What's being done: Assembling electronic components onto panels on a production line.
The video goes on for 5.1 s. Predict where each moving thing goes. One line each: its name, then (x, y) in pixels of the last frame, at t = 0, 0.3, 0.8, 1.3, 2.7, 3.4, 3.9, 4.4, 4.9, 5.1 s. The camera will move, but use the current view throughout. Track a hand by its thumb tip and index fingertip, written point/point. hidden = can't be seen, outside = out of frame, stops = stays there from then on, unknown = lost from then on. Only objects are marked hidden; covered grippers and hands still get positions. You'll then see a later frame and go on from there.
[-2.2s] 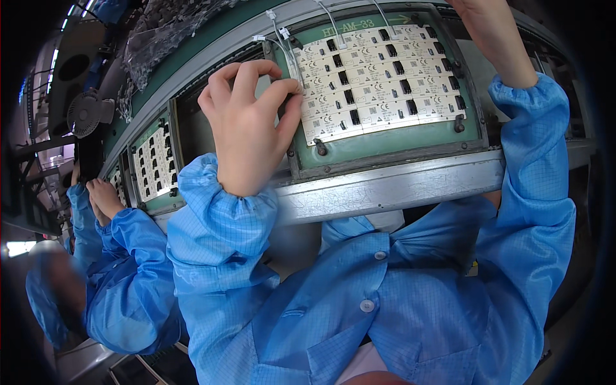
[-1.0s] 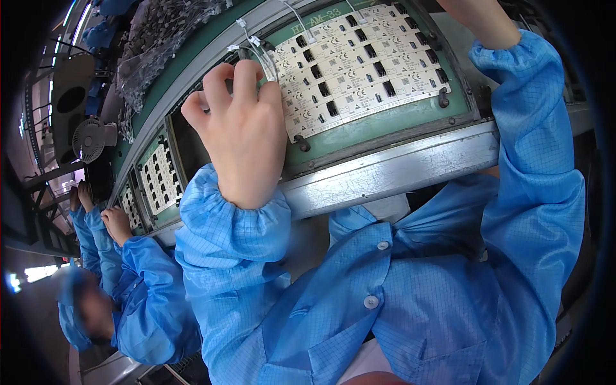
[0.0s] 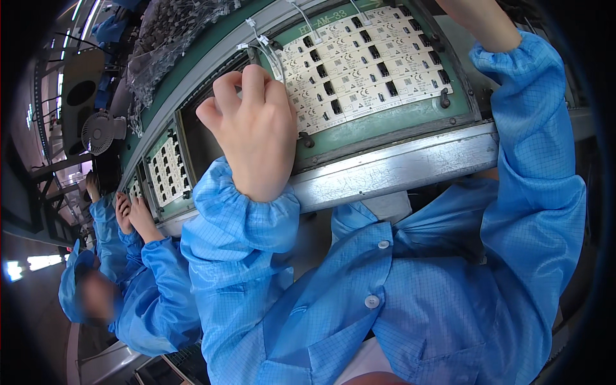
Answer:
white connector wire: hidden hidden outside outside (311, 24) stops
white connector wire: hidden hidden hidden outside hidden hidden hidden (192, 42) (203, 31) (209, 48)
left hand: (280, 100)/(276, 92) (284, 98)/(279, 93) outside outside (248, 63)/(259, 17) (217, 29)/(239, 14) (211, 44)/(216, 23) (232, 61)/(226, 47) (242, 59)/(230, 54) (246, 62)/(234, 59)

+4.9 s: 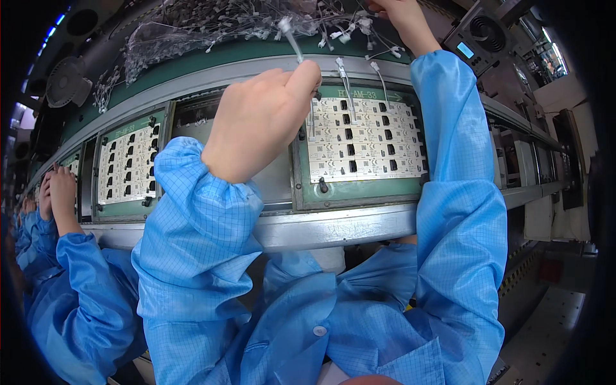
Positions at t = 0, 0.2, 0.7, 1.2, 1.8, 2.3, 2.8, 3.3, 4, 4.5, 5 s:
white connector wire: (296, 50) (290, 68) (299, 70) (307, 97) (314, 126) stops
white connector wire: hidden hidden hidden hidden hidden hidden (408, 90) (391, 91) (388, 97) (395, 101) (395, 101)
left hand: (303, 96)/(304, 87) (307, 101)/(305, 94) (306, 104)/(305, 95) (320, 130)/(318, 121) (294, 154)/(300, 145) (300, 160)/(305, 153) (313, 51)/(314, 42) (344, 15)/(338, 14) (341, 2)/outside (359, 179)/(370, 132) (353, 214)/(356, 181)
right hand: outside outside (385, 37)/(384, 23) (387, 63)/(389, 60) (425, 42)/(426, 41) (432, 40)/(435, 44) (428, 85)/(421, 78) (403, 110)/(402, 103) (404, 128)/(399, 121) (391, 128)/(357, 151) (388, 134)/(369, 165)

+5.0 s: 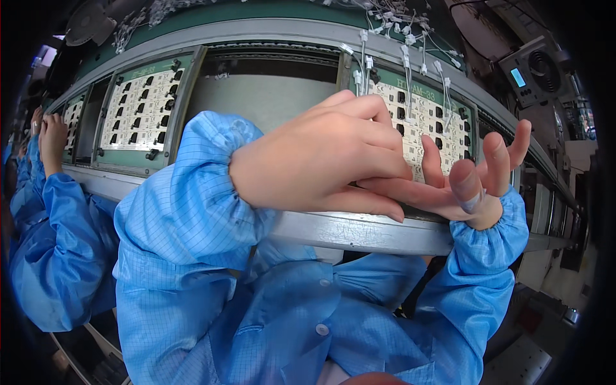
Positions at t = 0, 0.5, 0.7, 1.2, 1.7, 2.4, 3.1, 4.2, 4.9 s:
left hand: (379, 220)/(392, 184) (390, 221)/(371, 182) (389, 226)/(358, 185) (388, 181)/(385, 135) (384, 186)/(385, 152) (382, 171)/(383, 143) (370, 176)/(374, 156) (351, 143)/(371, 93) (392, 148)/(395, 101)
right hand: (434, 142)/(414, 173) (413, 151)/(393, 176) (416, 144)/(375, 173) (438, 149)/(404, 131) (405, 169)/(384, 160) (468, 120)/(449, 92) (503, 101)/(502, 120) (471, 114)/(485, 92) (464, 111)/(479, 84)

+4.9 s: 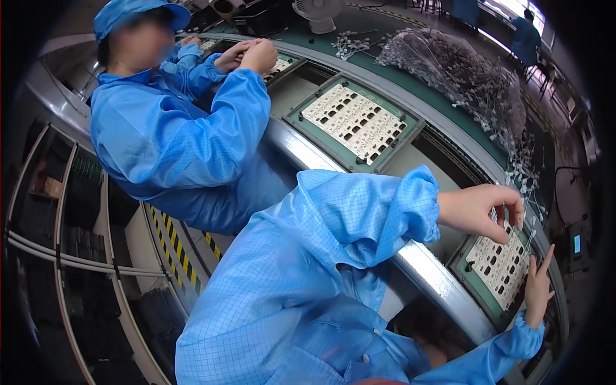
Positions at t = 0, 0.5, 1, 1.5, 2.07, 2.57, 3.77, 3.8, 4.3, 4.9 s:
white connector wire: hidden hidden hidden hidden (548, 221) (529, 201) (533, 224) (530, 222) (508, 230) (508, 227)
left hand: (504, 247)/(514, 225) (507, 228)/(516, 210) (507, 235)/(525, 195) (504, 232)/(519, 219) (507, 187)/(515, 180) (495, 184)/(502, 173) (497, 188)/(506, 181) (497, 187)/(506, 180) (502, 196)/(513, 190) (501, 197)/(511, 187)
right hand: (533, 260)/(551, 243) (533, 261)/(553, 239) (524, 258)/(561, 191) (500, 263)/(534, 204) (554, 236)/(561, 214) (531, 210)/(532, 201) (538, 234)/(540, 236) (531, 235)/(534, 238) (495, 253)/(500, 250) (498, 252)/(499, 250)

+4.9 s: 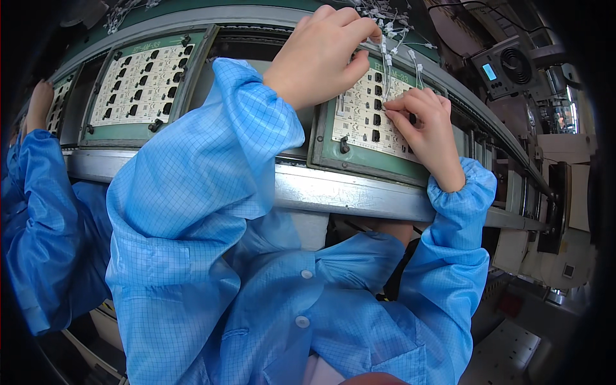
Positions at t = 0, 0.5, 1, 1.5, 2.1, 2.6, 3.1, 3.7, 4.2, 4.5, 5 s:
left hand: (357, 54)/(367, 36) (358, 57)/(369, 42) (360, 57)/(369, 39) (361, 57)/(370, 41) (362, 58)/(372, 39) (358, 51)/(366, 32) (342, 55)/(378, 31) (351, 103)/(385, 98) (355, 127)/(348, 127) (351, 136)/(339, 128) (353, 138)/(337, 133)
right hand: (391, 114)/(391, 110) (404, 127)/(388, 111) (402, 125)/(390, 113) (395, 114)/(396, 112) (394, 122)/(390, 112) (463, 98)/(458, 82) (464, 104)/(457, 79) (457, 97)/(447, 80) (458, 96)/(447, 83) stops

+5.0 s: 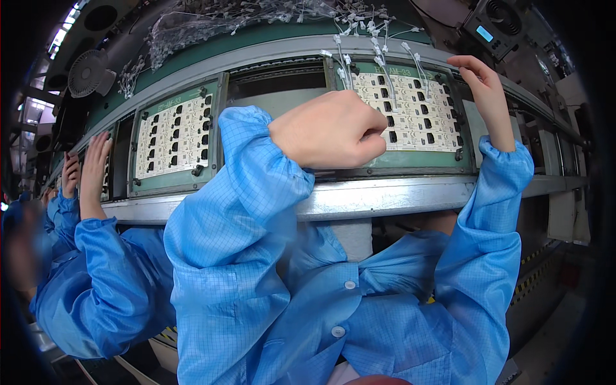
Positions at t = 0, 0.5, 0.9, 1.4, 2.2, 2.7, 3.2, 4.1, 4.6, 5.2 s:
white connector wire: hidden (403, 34) (391, 28) outside (434, 27) (426, 41) (417, 75) (425, 84) stops
white connector wire: hidden hidden hidden hidden hidden (358, 7) (338, 19) (339, 35) (343, 36) hidden
left hand: (373, 140)/(360, 140) (374, 135)/(361, 137) (379, 136)/(363, 138) (362, 132)/(345, 140) (347, 32)/(343, 26) (347, 10)/(344, 2) (330, 54)/(328, 38) (328, 42)/(329, 29) (336, 48)/(333, 34) (339, 48)/(335, 41)
right hand: (460, 67)/(448, 61) (412, 20)/(408, 14) (391, 22)/(394, 18) outside (455, 28)/(443, 25) (442, 42)/(437, 36) (435, 102)/(435, 95) (441, 114)/(440, 111) (440, 111)/(440, 107) (461, 122)/(441, 114)

